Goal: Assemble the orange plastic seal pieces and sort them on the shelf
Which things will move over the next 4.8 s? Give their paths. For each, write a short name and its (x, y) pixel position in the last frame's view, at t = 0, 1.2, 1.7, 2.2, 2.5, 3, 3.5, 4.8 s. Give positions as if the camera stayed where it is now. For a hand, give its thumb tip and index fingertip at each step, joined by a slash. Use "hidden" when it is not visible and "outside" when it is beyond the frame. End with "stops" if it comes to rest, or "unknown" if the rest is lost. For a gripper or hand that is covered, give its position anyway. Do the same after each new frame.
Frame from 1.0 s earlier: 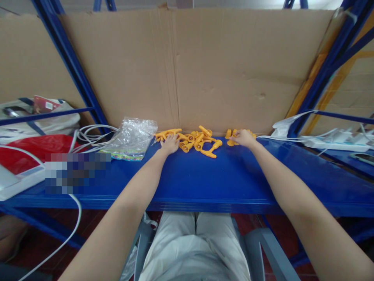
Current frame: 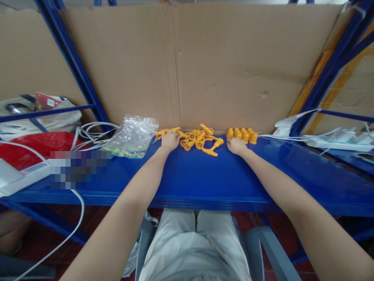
orange T-handle corkscrew piece: (210, 151) (210, 151) (206, 138) (201, 136) (201, 136) (196, 135) (176, 128) (174, 130)
orange bell-shaped cap: (219, 142) (218, 143) (216, 136) (209, 137) (210, 137) (214, 136) (233, 132) (232, 138)
left hand: (178, 136)/(178, 136) (179, 141)/(176, 134) (193, 130)/(194, 126) (200, 138)/(201, 139) (202, 139)/(202, 140) (199, 137)/(197, 139) (177, 129)/(180, 129) (180, 141)/(180, 134)
right hand: (227, 142)/(226, 143) (221, 145)/(213, 143) (216, 138)/(212, 134) (207, 139)/(206, 134) (208, 139)/(206, 135) (214, 136)/(211, 134) (231, 133)/(230, 130) (213, 140)/(210, 132)

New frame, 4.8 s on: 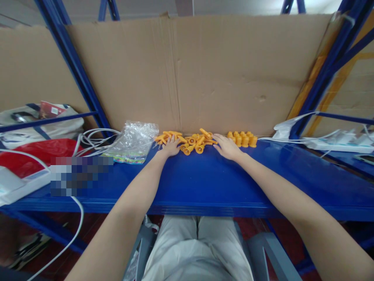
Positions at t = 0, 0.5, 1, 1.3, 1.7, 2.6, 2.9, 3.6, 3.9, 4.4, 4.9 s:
orange T-handle corkscrew piece: hidden hidden (186, 141) (184, 137) (190, 135) (194, 132) (192, 134) (199, 139) stops
left hand: (180, 146)/(180, 139) (182, 141)/(184, 143) (187, 143)/(186, 142) (184, 137)/(185, 133) (190, 135)/(194, 129) (202, 139)/(205, 135) (195, 140)/(200, 140) (202, 142)/(200, 145) (202, 145)/(201, 147) (203, 142)/(203, 143) (204, 142)/(203, 143)
right hand: (213, 144)/(210, 136) (200, 156)/(196, 153) (202, 156)/(197, 155) (202, 156)/(197, 155) (203, 154)/(197, 152) (206, 135)/(208, 134) (206, 139)/(207, 137) (210, 141)/(207, 137) (206, 146)/(204, 141) (209, 139)/(204, 140) (211, 139)/(205, 135)

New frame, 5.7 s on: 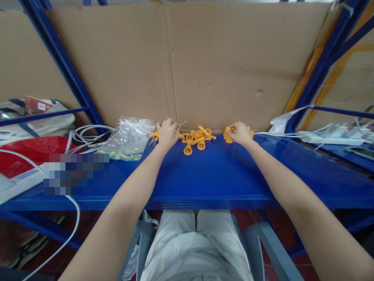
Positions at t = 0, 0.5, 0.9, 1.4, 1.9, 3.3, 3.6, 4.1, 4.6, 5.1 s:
orange bell-shaped cap: (231, 130) (233, 136) (235, 140) (237, 141) hidden (237, 139) stops
orange T-handle corkscrew piece: (189, 141) (189, 141) (189, 141) (189, 141) (189, 141) (188, 144) (194, 143) (194, 142) (197, 137) (191, 141)
orange bell-shaped cap: (188, 151) (188, 151) (188, 151) (188, 151) (188, 151) (197, 147) (202, 151) (204, 142) (205, 136) (204, 135)
left hand: (176, 128)/(178, 128) (173, 131)/(176, 126) (173, 135)/(173, 129) (175, 137)/(173, 131) (176, 138)/(175, 133) (195, 141)/(195, 145) (194, 146)/(199, 146) (195, 143)/(197, 143) (199, 139)/(199, 141) (203, 136)/(198, 142)

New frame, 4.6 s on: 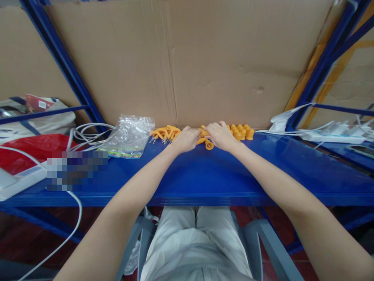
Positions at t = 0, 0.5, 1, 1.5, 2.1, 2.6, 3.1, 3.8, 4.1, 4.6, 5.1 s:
orange T-handle corkscrew piece: (196, 135) (191, 139) (183, 140) (171, 126) (179, 126) (181, 128) (181, 128) (181, 128) (181, 128) hidden hidden
orange bell-shaped cap: (205, 133) (204, 133) (214, 127) (250, 136) (250, 135) (250, 135) (250, 135) (250, 135) (250, 135) (250, 135) hidden
orange T-handle corkscrew piece: hidden hidden hidden hidden hidden hidden hidden (185, 137) (185, 137) (183, 118) (197, 116)
orange bell-shaped cap: hidden hidden hidden (190, 138) (190, 138) (190, 138) (190, 138) (190, 138) (189, 138) (185, 124) (205, 125)
left hand: (199, 137)/(199, 138) (203, 134)/(198, 140) (196, 132)/(194, 139) (173, 126)/(174, 124) (180, 137)/(180, 130) (181, 140)/(180, 131) (184, 139)/(184, 132) (187, 141)/(191, 137) (184, 138)/(186, 136) (181, 123)/(181, 122) (202, 135)/(206, 130)
right hand: (204, 135)/(204, 132) (206, 132)/(202, 131) (216, 126)/(209, 125) (245, 130)/(250, 127) (244, 136)/(247, 131) (249, 129)/(248, 127) (231, 122)/(229, 123) (205, 148)/(202, 144) (205, 148)/(203, 145) (203, 142)/(203, 140) (205, 124)/(199, 123)

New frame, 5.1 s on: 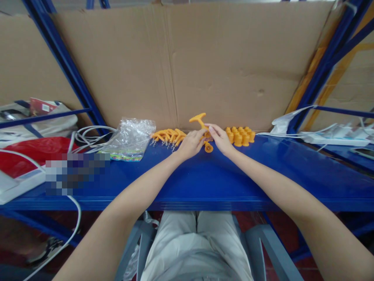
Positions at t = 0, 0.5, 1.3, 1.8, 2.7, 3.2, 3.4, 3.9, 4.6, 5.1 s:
orange T-handle corkscrew piece: (198, 119) (188, 131) (194, 136) (195, 138) (184, 128) (184, 125) (182, 126) (184, 129) (184, 129) hidden
orange bell-shaped cap: (206, 128) (206, 135) (207, 137) (206, 135) (248, 120) (253, 141) stops
orange bell-shaped cap: (209, 148) (209, 148) (209, 148) (209, 148) (209, 148) (209, 148) (209, 148) (209, 148) (208, 147) (216, 134)
left hand: (203, 138)/(206, 133) (195, 134)/(198, 137) (201, 140)/(199, 143) (201, 138)/(199, 141) (189, 129)/(188, 129) (184, 133)/(187, 128) (183, 137)/(183, 130) (185, 141)/(183, 131) (186, 141)/(187, 133) (188, 139)/(191, 132)
right hand: (206, 127)/(200, 126) (203, 132)/(202, 131) (207, 141)/(203, 137) (206, 137)/(203, 136) (244, 122)/(248, 120) (250, 138)/(253, 137) (251, 136)/(254, 135) (252, 129)/(255, 128) (202, 150)/(203, 146) (213, 134)/(211, 130)

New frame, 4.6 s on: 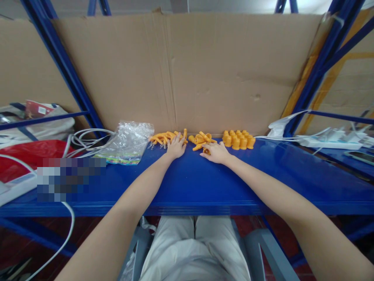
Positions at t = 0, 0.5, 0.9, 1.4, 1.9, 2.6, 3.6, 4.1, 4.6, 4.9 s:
orange T-handle corkscrew piece: (199, 147) (205, 141) (203, 134) (197, 138) (196, 140) (184, 136) (183, 131) (181, 129) (179, 131) (177, 130)
orange bell-shaped cap: (206, 151) (214, 137) (214, 130) (207, 138) (205, 138) (249, 114) (253, 133) (256, 131) (232, 145) (227, 146)
left hand: (185, 144)/(186, 136) (186, 142)/(190, 135) (198, 138)/(202, 131) (196, 139)/(198, 140) (198, 140)/(199, 142) (189, 133)/(187, 138) (187, 128)/(185, 134) (186, 127)/(184, 131) (181, 131)/(181, 130) (180, 131)/(180, 129)
right hand: (201, 153)/(201, 149) (211, 138)/(209, 133) (210, 129)/(208, 125) (204, 139)/(203, 136) (207, 137)/(202, 137) (243, 118)/(245, 114) (248, 133)/(251, 133) (250, 131)/(253, 134) (229, 145)/(234, 146) (226, 146)/(227, 146)

